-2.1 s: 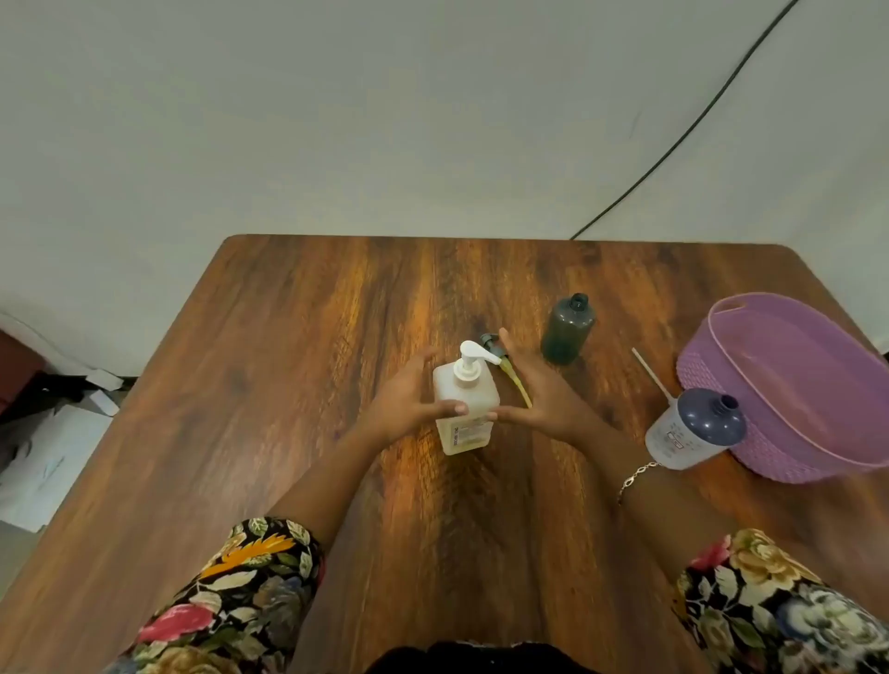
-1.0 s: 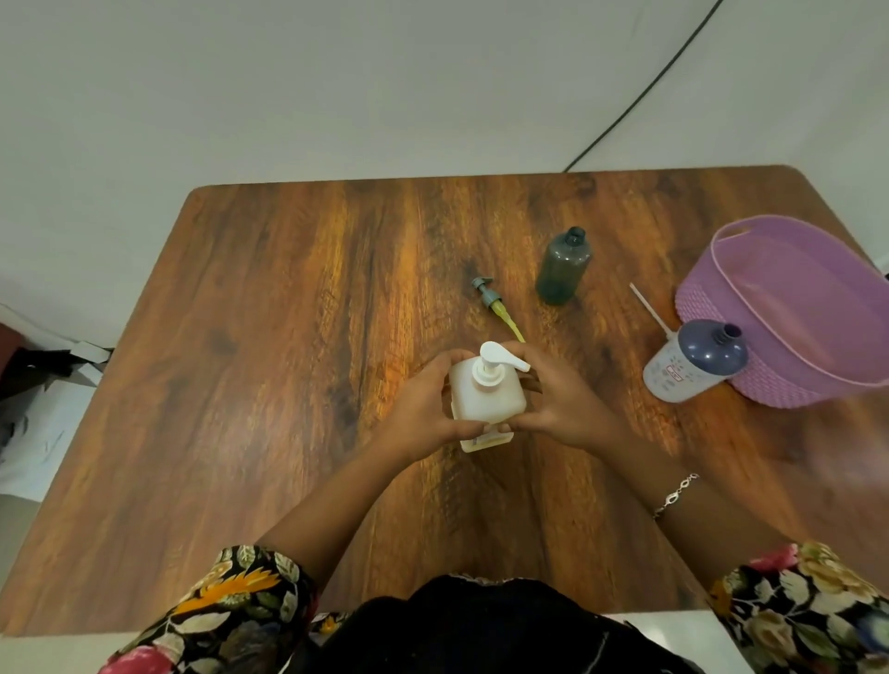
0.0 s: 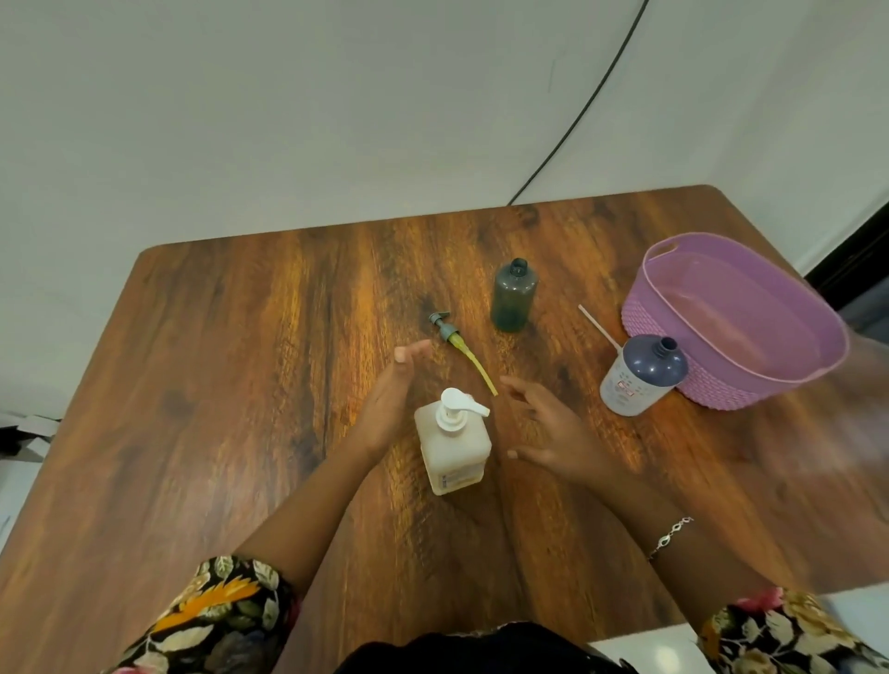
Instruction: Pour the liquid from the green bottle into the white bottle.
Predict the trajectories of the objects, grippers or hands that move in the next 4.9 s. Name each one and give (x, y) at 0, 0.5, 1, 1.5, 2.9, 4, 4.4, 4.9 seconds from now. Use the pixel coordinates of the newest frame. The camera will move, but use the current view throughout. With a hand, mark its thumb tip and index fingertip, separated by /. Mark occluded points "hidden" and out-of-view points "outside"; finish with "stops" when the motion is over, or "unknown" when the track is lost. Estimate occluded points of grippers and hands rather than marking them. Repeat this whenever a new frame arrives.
green translucent bottle: (513, 297) (513, 297) (513, 297) (512, 290) (552, 425) (532, 453) (523, 445) (522, 441)
left hand: (407, 350)/(436, 340) (456, 265)/(472, 291) (477, 244)/(487, 270) (470, 240)/(493, 276) (447, 390)/(462, 374) (459, 431)/(473, 387) (454, 444)/(472, 401) (460, 434)/(482, 383)
right hand: (499, 445)/(500, 376) (527, 357)/(542, 310) (511, 317)/(536, 272) (502, 301)/(522, 265) (527, 430)/(568, 377) (497, 464)/(530, 403) (488, 456)/(522, 393) (485, 451)/(517, 387)

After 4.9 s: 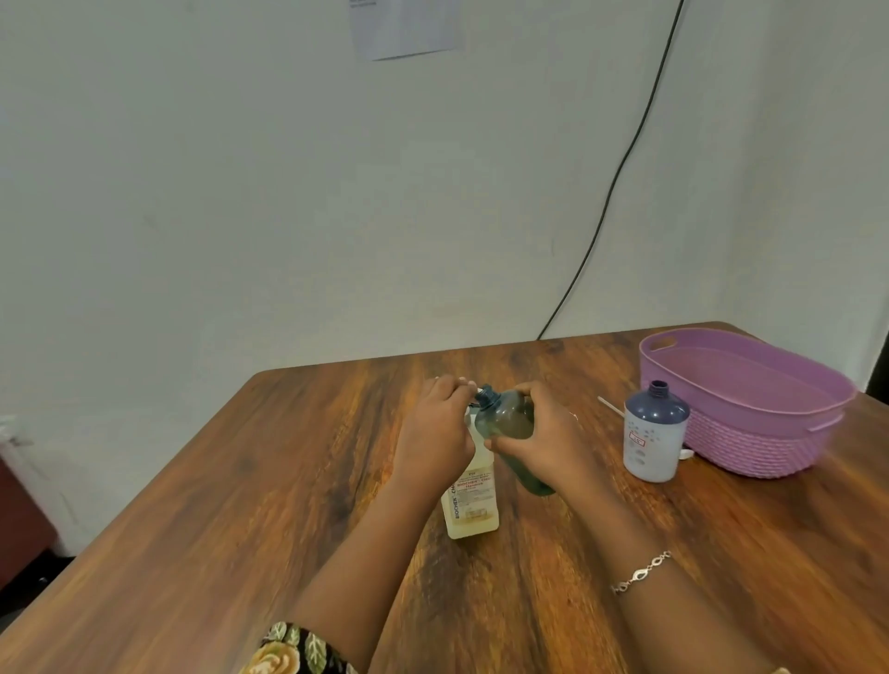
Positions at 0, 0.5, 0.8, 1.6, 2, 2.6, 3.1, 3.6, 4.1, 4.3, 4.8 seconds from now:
green translucent bottle: (517, 439) (514, 438) (515, 433) (515, 437) (516, 438) (513, 433) (516, 436) (515, 435) (517, 429) (518, 424) (518, 421)
left hand: (457, 412)/(475, 372) (452, 426)/(468, 386) (452, 429)/(466, 380) (453, 430)/(468, 390) (458, 442)/(469, 406) (467, 404)/(470, 392) (465, 389)/(470, 394) (459, 385)/(466, 389) (461, 384)/(468, 394) (462, 382)/(468, 393) (457, 372)/(464, 394)

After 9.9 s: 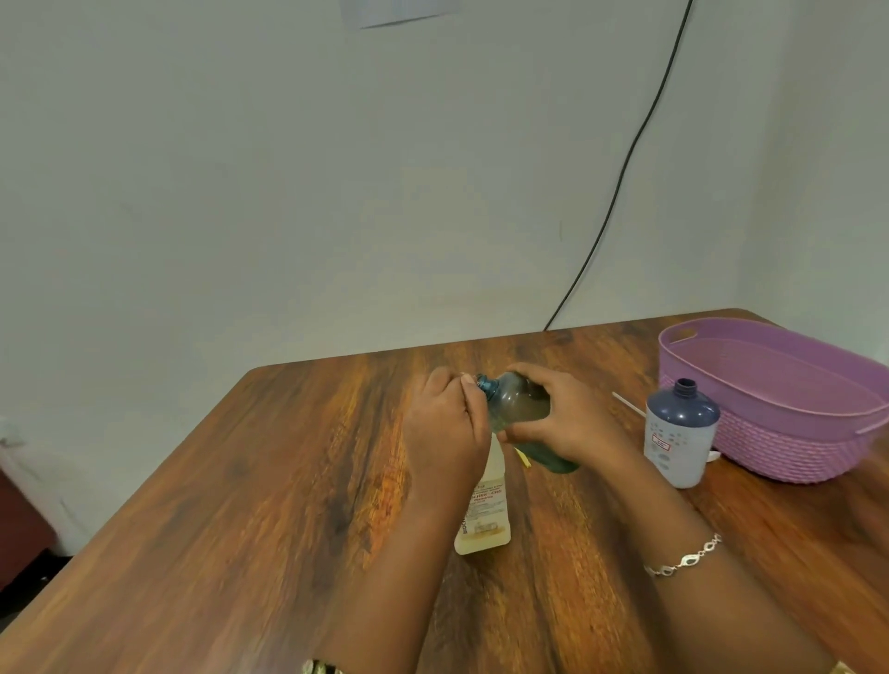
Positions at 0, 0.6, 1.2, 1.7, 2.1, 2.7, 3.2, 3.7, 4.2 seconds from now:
left hand: (460, 376)/(474, 395) (468, 398)/(477, 395) (468, 399)/(474, 401) (464, 397)/(472, 407) (460, 388)/(471, 406) (460, 386)/(470, 401) (458, 383)/(469, 398) (457, 379)/(470, 398) (455, 374)/(470, 393)

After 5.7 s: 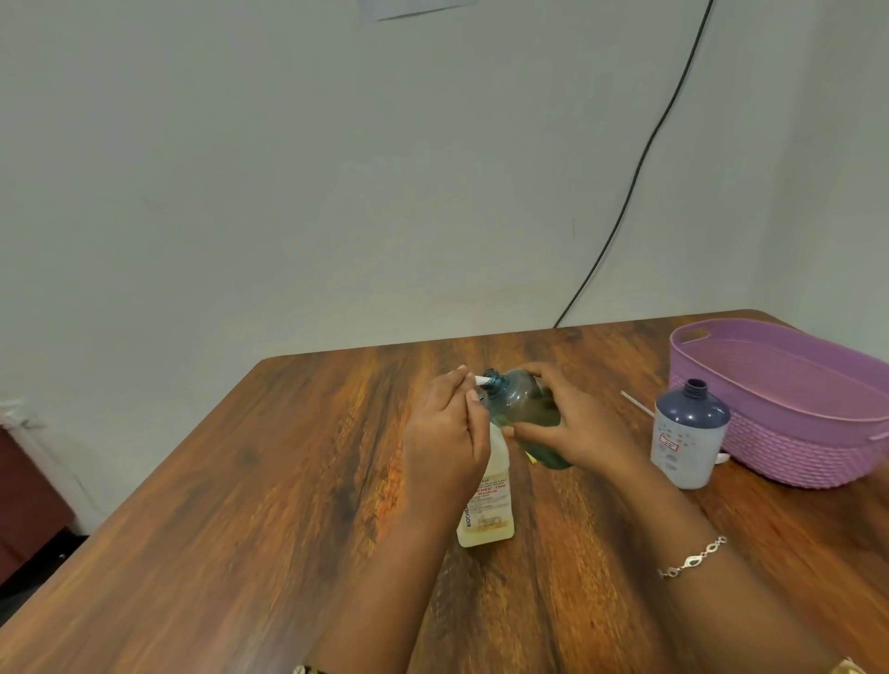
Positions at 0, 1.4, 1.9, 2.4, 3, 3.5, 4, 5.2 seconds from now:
left hand: (471, 388)/(475, 378) (476, 391)/(480, 393) (481, 393)/(481, 388) (474, 388)/(478, 391) (483, 388)/(481, 399) (480, 393)/(480, 398) stops

